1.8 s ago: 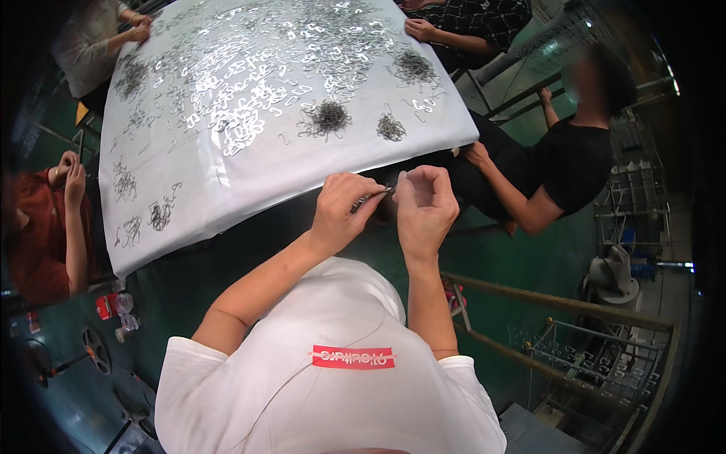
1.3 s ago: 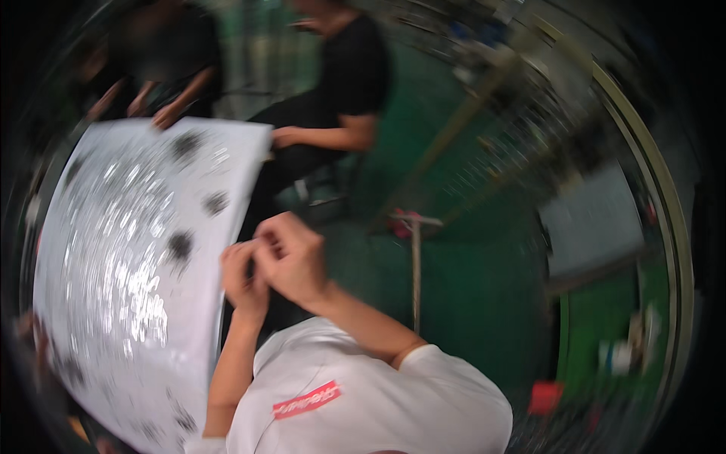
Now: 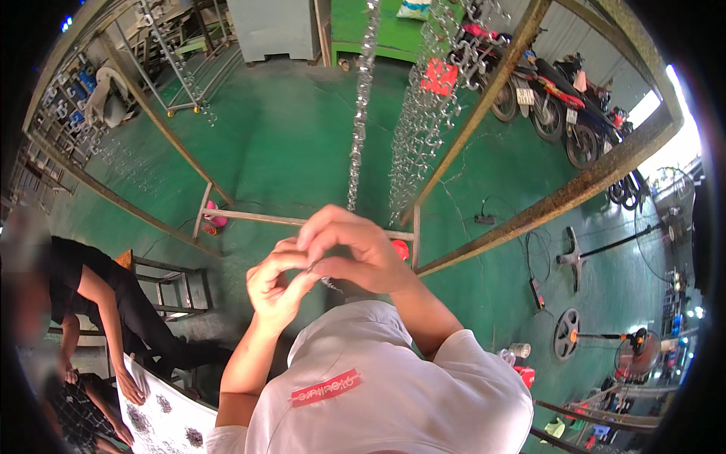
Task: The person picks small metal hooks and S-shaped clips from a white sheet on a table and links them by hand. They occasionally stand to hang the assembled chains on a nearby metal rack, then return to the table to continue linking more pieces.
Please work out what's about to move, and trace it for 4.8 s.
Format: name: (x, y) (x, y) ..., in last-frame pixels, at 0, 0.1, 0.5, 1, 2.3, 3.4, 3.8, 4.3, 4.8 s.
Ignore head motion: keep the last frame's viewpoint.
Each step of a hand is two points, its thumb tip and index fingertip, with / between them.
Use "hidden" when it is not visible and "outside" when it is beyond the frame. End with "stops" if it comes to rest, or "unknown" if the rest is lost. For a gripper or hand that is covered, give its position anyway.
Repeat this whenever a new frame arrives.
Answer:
chain of linked metal hooks: (326, 279) (354, 265) (432, 218) (497, 154) (463, 75) (485, 115) stops
left hand: (319, 273)/(308, 262) (350, 264)/(340, 243) (372, 242)/(371, 213) (304, 235)/(306, 224) (273, 244)/(273, 237) (328, 321)/(326, 317) (327, 323)/(324, 319) (341, 309)/(337, 305) (337, 312)/(332, 310)
right hand: (313, 272)/(314, 263) (347, 256)/(350, 247) (454, 196)/(458, 189) (542, 79)/(537, 73) outside (396, 234)/(399, 229) (444, 281)/(445, 275) (446, 133)/(441, 121) (441, 125)/(433, 112)

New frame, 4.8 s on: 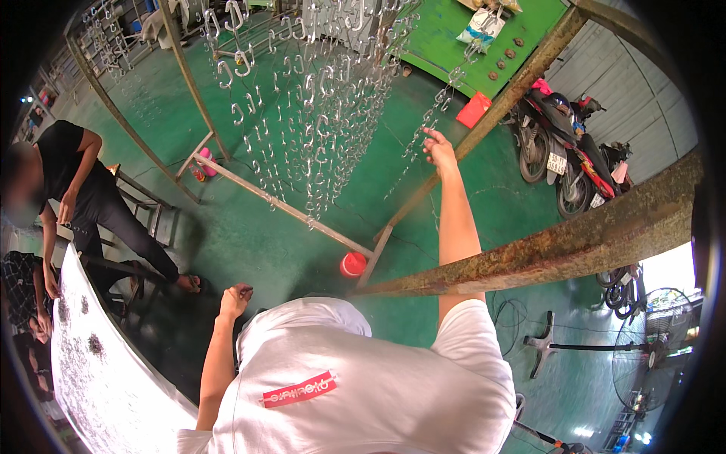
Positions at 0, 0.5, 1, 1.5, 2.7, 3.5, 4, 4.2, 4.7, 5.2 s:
left hand: (251, 292)/(249, 288) (253, 294)/(251, 290) (252, 299)/(250, 296) (253, 305)/(251, 301) (260, 307)/(258, 304) (295, 284)/(296, 279) (363, 246)/(367, 242) (362, 235)/(365, 231) (372, 185)/(370, 178) (375, 170)/(372, 159)
right hand: (427, 143)/(425, 128) (441, 114)/(444, 92) (469, 83)/(471, 55) (481, 60)/(485, 31) (512, 71)/(521, 44) (406, 183)/(411, 178) (408, 207)/(412, 203) (405, 215)/(407, 212) (405, 218)/(405, 215) (382, 176)/(383, 166)

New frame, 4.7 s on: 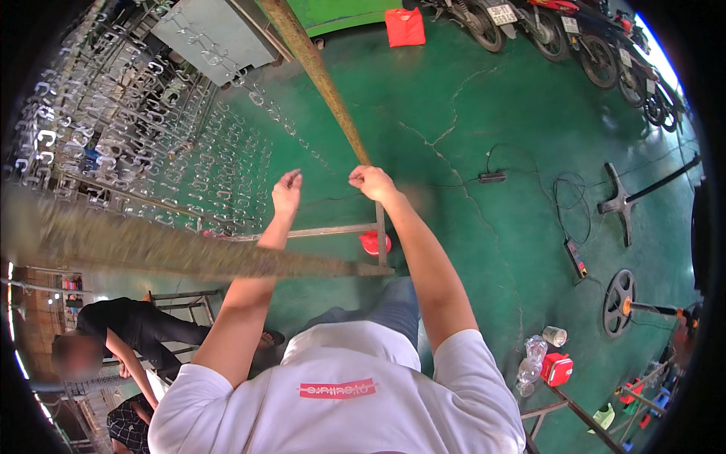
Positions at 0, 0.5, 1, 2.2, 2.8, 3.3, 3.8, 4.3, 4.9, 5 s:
chain of linked metal hooks: (261, 100) (261, 100) (264, 111) (273, 113) (270, 109) (269, 106) (269, 104) (268, 106) stops
left hand: (299, 175)/(298, 170) (291, 161)/(284, 154) (292, 156)/(286, 152) (299, 160)/(296, 159) (291, 157)/(288, 155) (289, 157)/(286, 155) (290, 159)/(287, 156) (306, 155)/(296, 147) (310, 151)/(305, 145) (310, 151)/(306, 146)
right hand: (350, 181)/(351, 176) (307, 160)/(303, 151) (304, 163)/(302, 157) (308, 159)/(310, 155) (307, 135)/(309, 132) (300, 132)/(302, 130) (298, 136)/(300, 133) (300, 138)/(302, 135) (317, 149)/(315, 143) (317, 151)/(315, 145)

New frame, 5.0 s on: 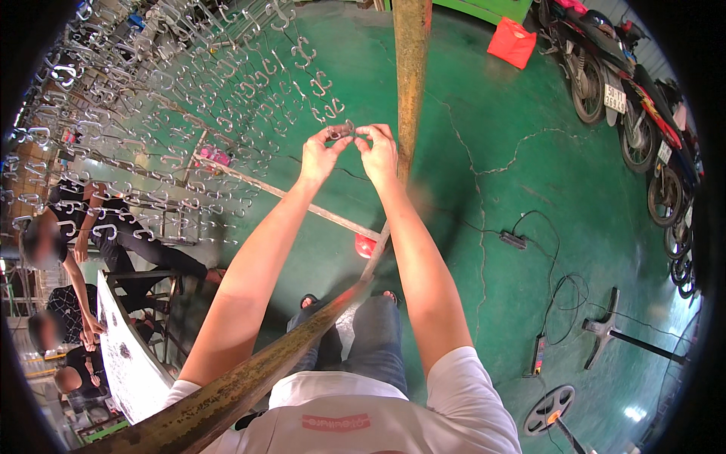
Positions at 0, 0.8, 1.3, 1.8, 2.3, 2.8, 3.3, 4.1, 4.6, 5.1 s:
chain of linked metal hooks: (318, 82) (316, 84) (316, 84) (311, 79) (308, 75) (306, 81) (308, 85) (311, 86) (310, 85) (292, 75)
left hand: (348, 139)/(346, 128) (342, 134)/(340, 130) (343, 135)/(342, 132) (342, 134)/(330, 118) (333, 128)/(319, 111) (336, 135)/(325, 115) (338, 147)/(332, 125) (337, 148)/(331, 126) (337, 151)/(332, 129) (326, 179)/(318, 150)
right hand: (356, 140)/(358, 133) (354, 145)/(359, 136) (353, 140)/(355, 136) (354, 130)/(359, 127) (341, 121)/(344, 116) (340, 130)/(342, 124) (352, 139)/(354, 132) (345, 137)/(347, 131) (345, 140)/(347, 136) (357, 141)/(359, 138)

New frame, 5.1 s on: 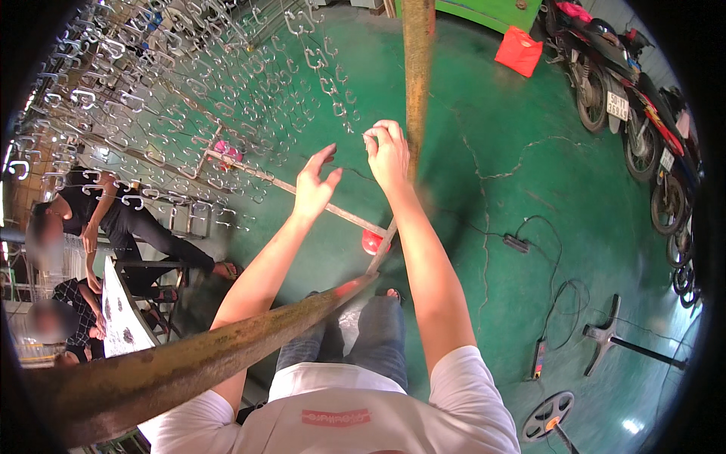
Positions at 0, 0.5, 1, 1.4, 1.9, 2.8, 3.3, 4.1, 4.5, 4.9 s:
small metal hook with S-clip: (366, 136) (308, 229) (241, 358) (145, 325) (114, 302) (112, 346) (117, 361) (132, 366) stops
left hand: (339, 172)/(332, 145) (275, 265)/(276, 252) (253, 364)/(238, 326) (172, 335)/(153, 305) (125, 299)/(120, 291) (114, 348)/(116, 345) (118, 361)/(120, 359) (133, 363)/(134, 364) (139, 361)/(139, 363) (167, 377)/(167, 381)
right hand: (368, 138)/(370, 135) (402, 263)/(404, 260) (248, 358)/(246, 356) (142, 317)/(141, 313) (109, 291)/(110, 288) (105, 341)/(105, 342) (111, 360)/(112, 363) (129, 363)/(130, 366) stops

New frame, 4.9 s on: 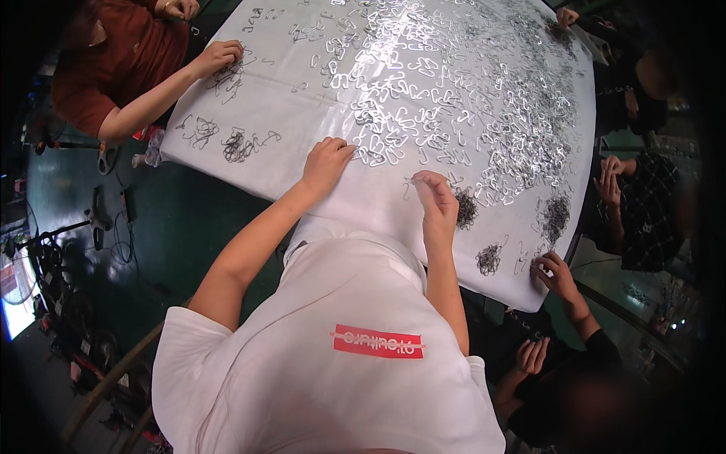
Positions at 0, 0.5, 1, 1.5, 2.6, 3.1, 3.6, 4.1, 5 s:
small metal hook with S-clip: (408, 185) (403, 168) (383, 160) (382, 162) (383, 167) (382, 172) (387, 175) (376, 171) (314, 207)
left hand: (350, 157)/(353, 147) (393, 168)/(395, 164) (374, 159)/(380, 155) (372, 160)/(377, 156) (374, 166)/(379, 161) (373, 170)/(378, 166) (379, 174)/(383, 170) (364, 172)/(370, 167) (306, 207)/(311, 201)
right hand: (418, 184)/(416, 181) (403, 178)/(404, 175) (459, 169)/(460, 166) (453, 177)/(456, 175) (447, 138)/(443, 132) (451, 213)/(461, 201) (468, 209)/(473, 200) (448, 182)/(455, 185) (429, 173)/(434, 174)

